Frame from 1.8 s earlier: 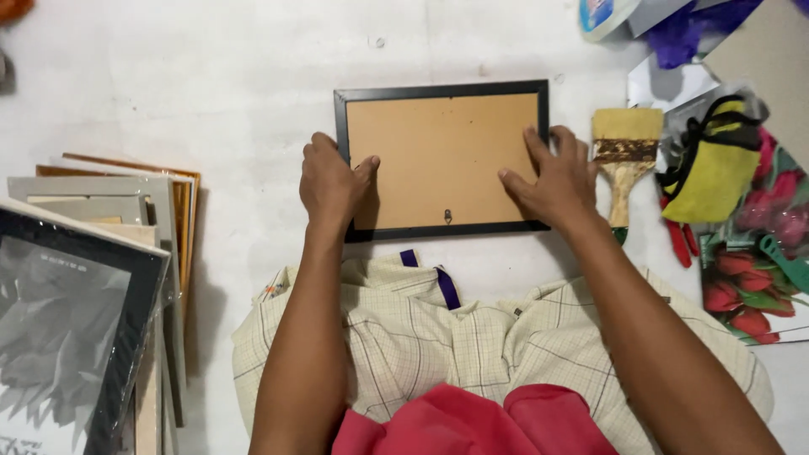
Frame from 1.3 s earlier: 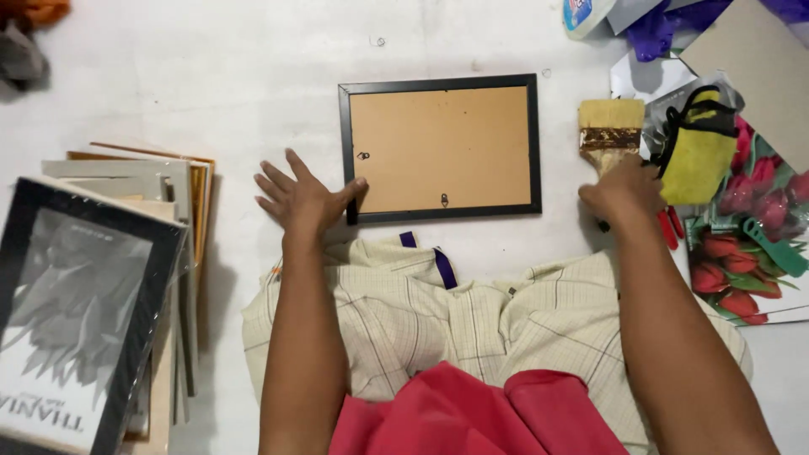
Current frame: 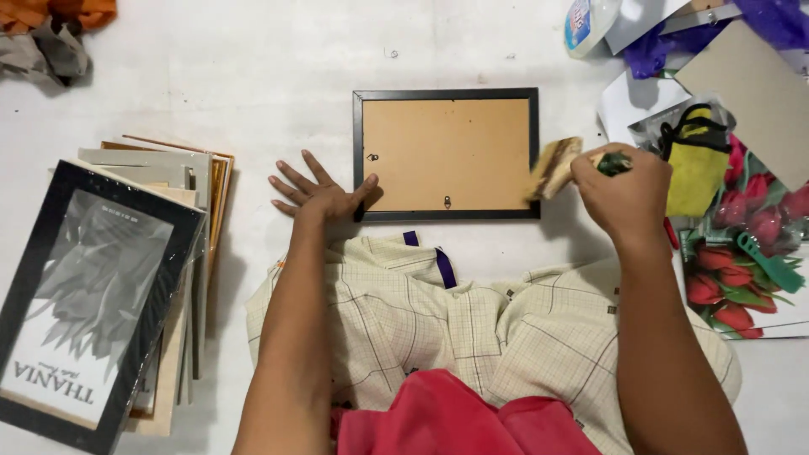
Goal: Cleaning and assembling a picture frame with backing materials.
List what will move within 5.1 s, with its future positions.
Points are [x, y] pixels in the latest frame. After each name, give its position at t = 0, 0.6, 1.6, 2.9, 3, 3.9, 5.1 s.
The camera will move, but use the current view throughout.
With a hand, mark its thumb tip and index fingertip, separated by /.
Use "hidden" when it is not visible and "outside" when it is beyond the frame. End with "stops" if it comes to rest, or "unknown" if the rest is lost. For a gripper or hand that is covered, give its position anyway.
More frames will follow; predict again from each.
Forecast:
pink picture frame with black and brown back: [446, 154] [446, 154] [446, 154] [446, 154] [446, 154] [448, 147] [464, 93]
wooden paintbrush with green tip: [571, 168] [536, 119] [417, 111] [600, 198] stops
left hand: [376, 174]/[303, 152] [386, 185]/[301, 149] [384, 200]/[302, 150] [385, 196]/[299, 146] [384, 198]/[298, 146] [394, 148]/[339, 139] [347, 88]/[345, 75]
right hand: [589, 169]/[583, 168] [552, 129]/[549, 117] [434, 106]/[430, 99] [541, 213]/[529, 177] [538, 212]/[527, 178] [538, 164]/[550, 143] [552, 122]/[566, 121]

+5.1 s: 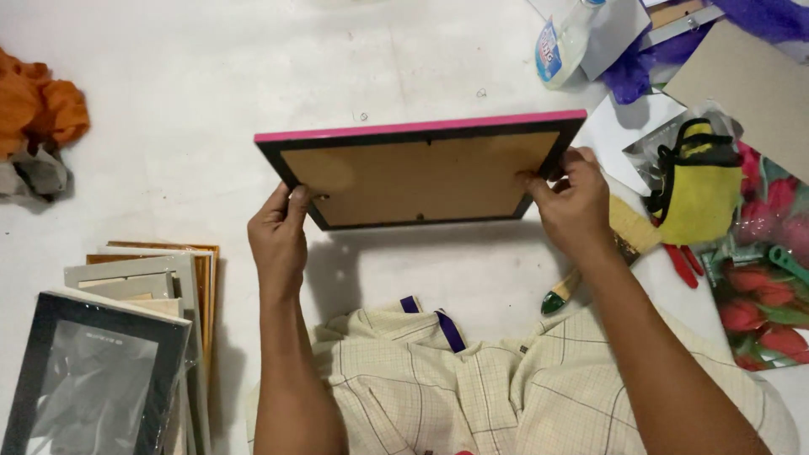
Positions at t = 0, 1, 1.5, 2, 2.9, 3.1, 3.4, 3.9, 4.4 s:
pink picture frame with black and brown back: [422, 173] [412, 180] [379, 140] [390, 151] [364, 145] [363, 142] [383, 155] [433, 181] [442, 182]
wooden paintbrush with green tip: [604, 253] [604, 253] [595, 256] [584, 239] [557, 230] [545, 217] [572, 221] [453, 244] [439, 238]
left hand: [301, 188]/[300, 171] [315, 194]/[324, 183] [292, 192]/[299, 181] [306, 188]/[316, 182] [283, 190]/[293, 177] [286, 190]/[295, 176] [300, 192]/[317, 182] [349, 193]/[357, 191] [355, 195]/[361, 192]
right hand: [525, 177]/[541, 174] [528, 183]/[534, 152] [539, 265]/[583, 237] [556, 262]/[575, 229] [527, 256]/[526, 240] [527, 225]/[528, 209] [585, 180]/[582, 165] [477, 226]/[476, 206] [458, 223]/[462, 205]

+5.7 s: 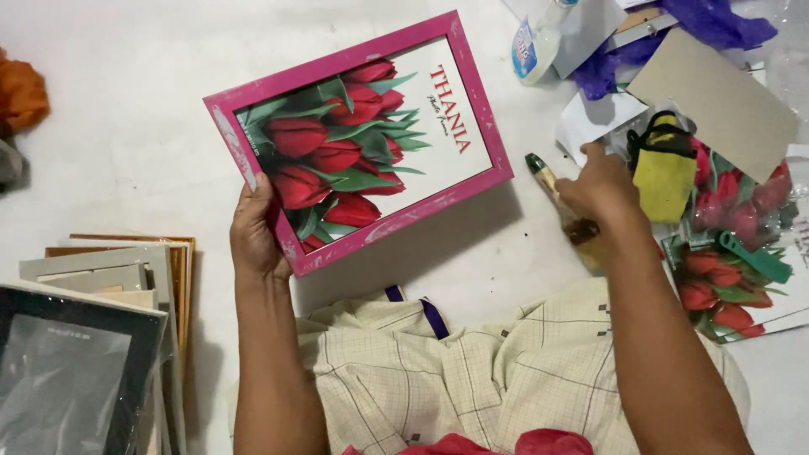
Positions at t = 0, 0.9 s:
yellow cloth with black trim: [664, 171] [651, 153]
left hand: [262, 169]/[274, 164] [288, 173]/[300, 165]
right hand: [562, 182]/[585, 153] [652, 158]/[669, 173]

